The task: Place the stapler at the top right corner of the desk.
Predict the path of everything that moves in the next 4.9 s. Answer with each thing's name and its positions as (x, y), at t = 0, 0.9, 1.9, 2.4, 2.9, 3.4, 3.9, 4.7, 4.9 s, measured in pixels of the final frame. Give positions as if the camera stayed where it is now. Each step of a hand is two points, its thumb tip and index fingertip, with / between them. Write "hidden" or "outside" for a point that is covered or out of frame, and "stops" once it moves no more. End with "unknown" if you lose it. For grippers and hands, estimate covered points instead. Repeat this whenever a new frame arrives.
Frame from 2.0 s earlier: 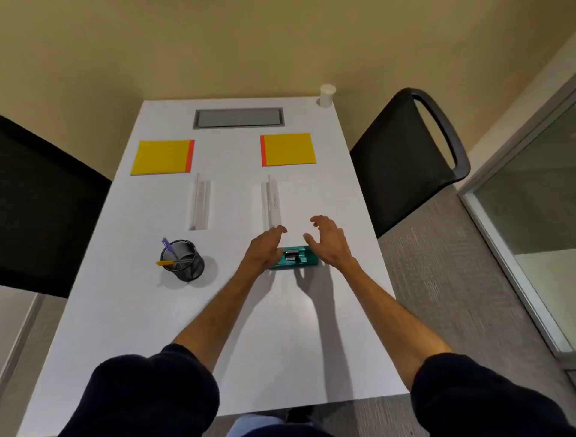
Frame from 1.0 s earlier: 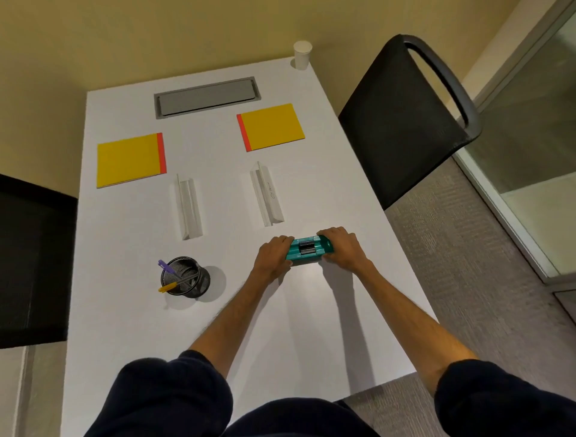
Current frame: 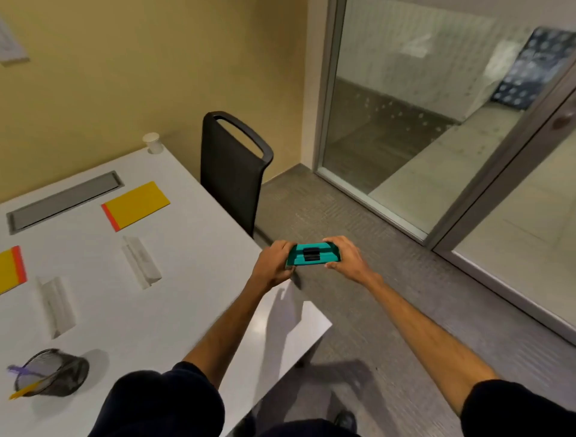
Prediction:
teal stapler: (312, 254) (373, 196) (321, 117) (287, 100) (230, 87) (180, 96) (130, 105) (114, 122) (112, 127)
left hand: (297, 264)/(297, 243) (361, 205)/(357, 189) (315, 126)/(309, 116) (285, 108)/(275, 100) (231, 95)/(219, 88) (185, 101)/(170, 97) (136, 107)/(120, 103) (119, 119)/(105, 118) (116, 122)/(103, 121)
right hand: (327, 267)/(327, 241) (385, 204)/(382, 187) (331, 119)/(325, 110) (297, 100)/(288, 93) (240, 84)/(230, 78) (190, 90)/(176, 85) (141, 97)/(125, 94) (125, 112)/(108, 109) (125, 118)/(109, 116)

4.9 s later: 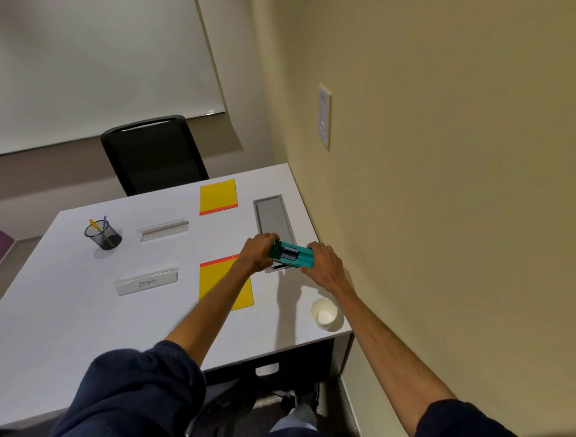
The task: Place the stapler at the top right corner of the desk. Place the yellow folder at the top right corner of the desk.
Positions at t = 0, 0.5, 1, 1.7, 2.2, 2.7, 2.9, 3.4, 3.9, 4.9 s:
teal stapler: (291, 254) (289, 247) (297, 229) stops
yellow folder with red strip: (225, 283) (225, 283) (225, 283) (225, 283) (225, 283) (225, 283) (225, 283) (225, 283) (225, 283) (263, 273)
left hand: (276, 257)/(278, 242) (272, 245)/(276, 232) (275, 235)/(271, 225) (281, 239)/(271, 230) (280, 247)/(273, 235) (242, 257)/(235, 248) (224, 273)/(211, 264) (211, 291)/(188, 293) (212, 290)/(202, 302) (249, 256)/(250, 251)
right hand: (302, 269)/(309, 249) (295, 255)/(303, 243) (290, 235)/(306, 234) (290, 231)/(308, 228) (285, 228)/(307, 225) (265, 251)/(280, 242) (252, 262)/(266, 252) (238, 282)/(252, 275) (247, 278)/(249, 275) (258, 273)/(263, 238)

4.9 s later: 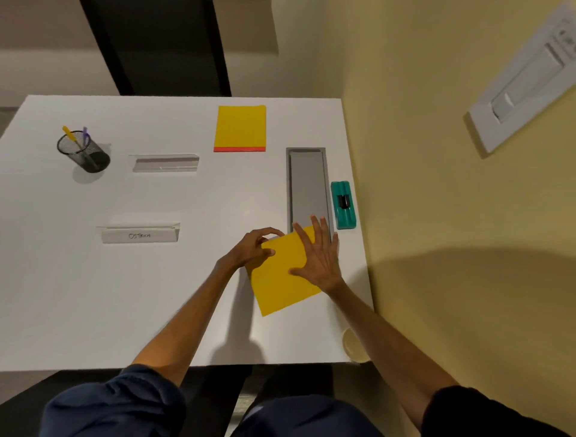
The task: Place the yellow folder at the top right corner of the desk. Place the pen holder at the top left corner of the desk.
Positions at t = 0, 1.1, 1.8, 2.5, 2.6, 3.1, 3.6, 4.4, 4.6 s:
yellow folder with red strip: (290, 268) (314, 275) (330, 268) stops
left hand: (278, 251)/(279, 238) (319, 303)/(307, 259) (329, 303)/(325, 261) (327, 302)/(324, 259) (327, 298)/(320, 257) (296, 269)/(292, 249) (204, 287)/(193, 266) outside outside
right hand: (285, 270)/(299, 223) (313, 275)/(322, 247) (330, 308)/(329, 254) (340, 291)/(332, 253) (341, 285)/(335, 253) (338, 259)/(334, 249) (245, 269)/(254, 242) outside outside

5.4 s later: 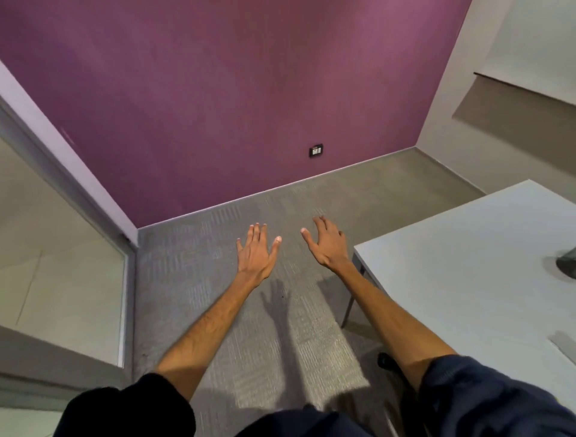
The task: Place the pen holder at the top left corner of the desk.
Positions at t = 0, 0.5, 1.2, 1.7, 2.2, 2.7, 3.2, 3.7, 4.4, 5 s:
black mesh pen holder with pens: (569, 263) (569, 263) (569, 263) (569, 263) (569, 263) (569, 263) (569, 263) (569, 263) outside outside
left hand: (277, 239)/(262, 226) (294, 185)/(282, 176) (349, 137)/(344, 132) (412, 124)/(412, 119) (477, 131)/(482, 128) (521, 156)/(530, 160) outside outside outside outside
right hand: (305, 231)/(316, 220) (319, 182)/(330, 174) (370, 140)/(379, 142) (432, 128)/(442, 132) (495, 147)/(509, 155) (531, 182)/(546, 192) outside outside outside outside

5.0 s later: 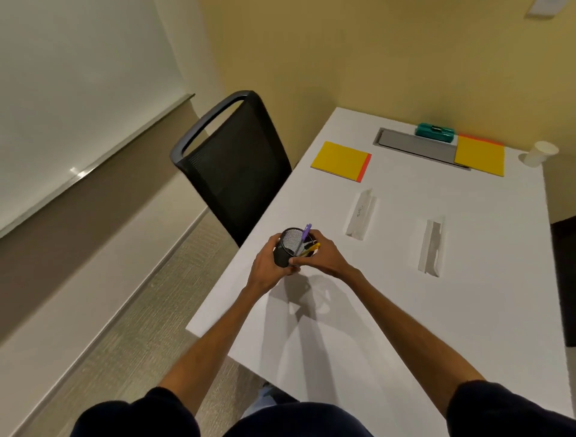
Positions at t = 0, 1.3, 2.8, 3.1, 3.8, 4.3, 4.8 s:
black mesh pen holder with pens: (293, 248) (62, 286) (164, 113) (191, 109) (254, 85) (300, 83) (345, 94)
left hand: (302, 269)/(287, 236) (58, 310)/(40, 280) (149, 119)/(154, 101) (176, 112)/(184, 97) (241, 84)/(250, 72) (284, 78)/(300, 68) (328, 86)/(346, 81)
right hand: (292, 261)/(302, 237) (34, 306)/(51, 270) (141, 108)/(171, 95) (173, 103)/(197, 97) (239, 74)/(261, 75) (286, 69)/(306, 72) (332, 79)/(352, 83)

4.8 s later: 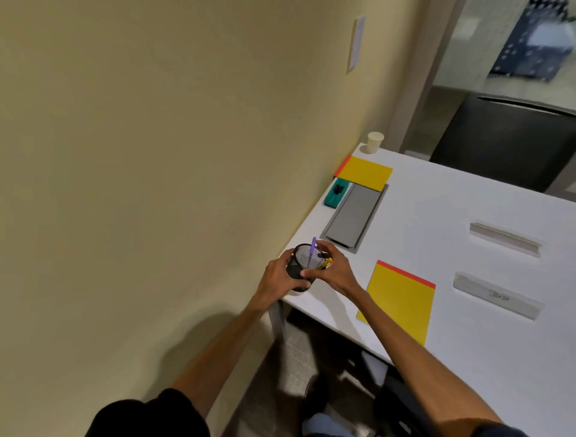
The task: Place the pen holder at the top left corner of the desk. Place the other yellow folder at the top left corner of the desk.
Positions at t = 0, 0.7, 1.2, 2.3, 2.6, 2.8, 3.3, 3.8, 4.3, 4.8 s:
black mesh pen holder with pens: (306, 263) (328, 214) (323, 208) stops
yellow folder with red strip: (399, 301) (399, 301) (399, 301) (399, 301) (399, 301) (399, 301) (395, 299) (391, 300) (392, 264) (360, 253)
left hand: (312, 285)/(299, 252) (317, 208)/(321, 207) (314, 203)/(316, 203) (350, 243)/(354, 244) (379, 258)/(379, 256) (392, 273)/(393, 263) (390, 300)/(401, 269) (387, 288)/(384, 265) (376, 244)/(373, 246) (333, 240)/(330, 239)
right hand: (301, 273)/(316, 245) (325, 219)/(334, 199) (321, 211)/(328, 191) (362, 243)/(380, 232) (388, 263)/(409, 256) (402, 276)/(427, 275) (400, 307)/(431, 306) (399, 307)/(430, 302) (404, 276)/(432, 281) (373, 259)/(392, 265)

